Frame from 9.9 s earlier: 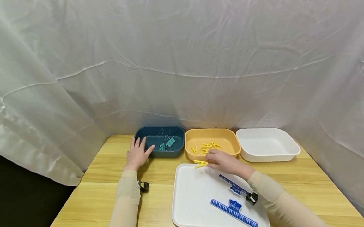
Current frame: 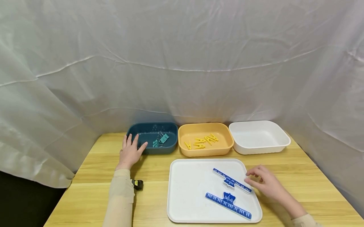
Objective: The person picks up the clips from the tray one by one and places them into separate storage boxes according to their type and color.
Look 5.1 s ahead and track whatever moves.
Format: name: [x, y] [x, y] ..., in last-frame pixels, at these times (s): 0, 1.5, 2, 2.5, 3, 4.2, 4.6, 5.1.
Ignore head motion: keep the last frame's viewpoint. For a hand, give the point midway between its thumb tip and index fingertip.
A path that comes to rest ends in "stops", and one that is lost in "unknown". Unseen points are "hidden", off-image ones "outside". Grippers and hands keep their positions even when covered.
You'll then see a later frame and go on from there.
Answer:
long blue piano-pattern clip: [231, 180] [231, 180] [232, 179] [234, 176] [236, 174] [245, 160] [249, 156] [253, 154]
right hand: [246, 177] [248, 192] [249, 187] [252, 182] [253, 179] [263, 168] [268, 165] [272, 164]

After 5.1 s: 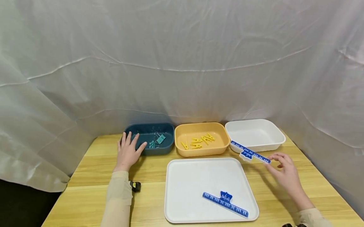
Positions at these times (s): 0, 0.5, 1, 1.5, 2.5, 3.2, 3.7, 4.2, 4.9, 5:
long blue piano-pattern clip: [249, 153] [252, 151] [253, 144] [250, 139] [246, 132] [242, 133] [241, 133] stops
right hand: [267, 162] [270, 160] [270, 154] unknown

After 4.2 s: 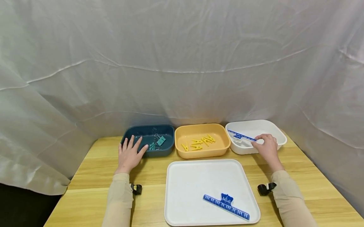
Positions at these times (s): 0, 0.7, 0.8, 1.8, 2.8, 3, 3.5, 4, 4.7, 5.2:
left hand: [145, 143] [145, 143] [145, 143] [148, 148] stops

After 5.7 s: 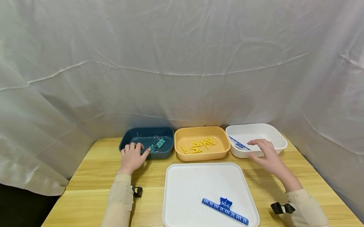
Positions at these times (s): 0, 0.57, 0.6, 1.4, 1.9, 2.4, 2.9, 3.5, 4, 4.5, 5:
long blue piano-pattern clip: [225, 210] [225, 210] [225, 210] [225, 210] [225, 210] [225, 210] [225, 210] [225, 210] [223, 206] [222, 197] [225, 188]
right hand: [248, 149] [237, 161] [236, 162] [226, 187] [225, 197] [227, 201] [227, 202] [227, 203] [225, 201] [225, 193] [230, 183]

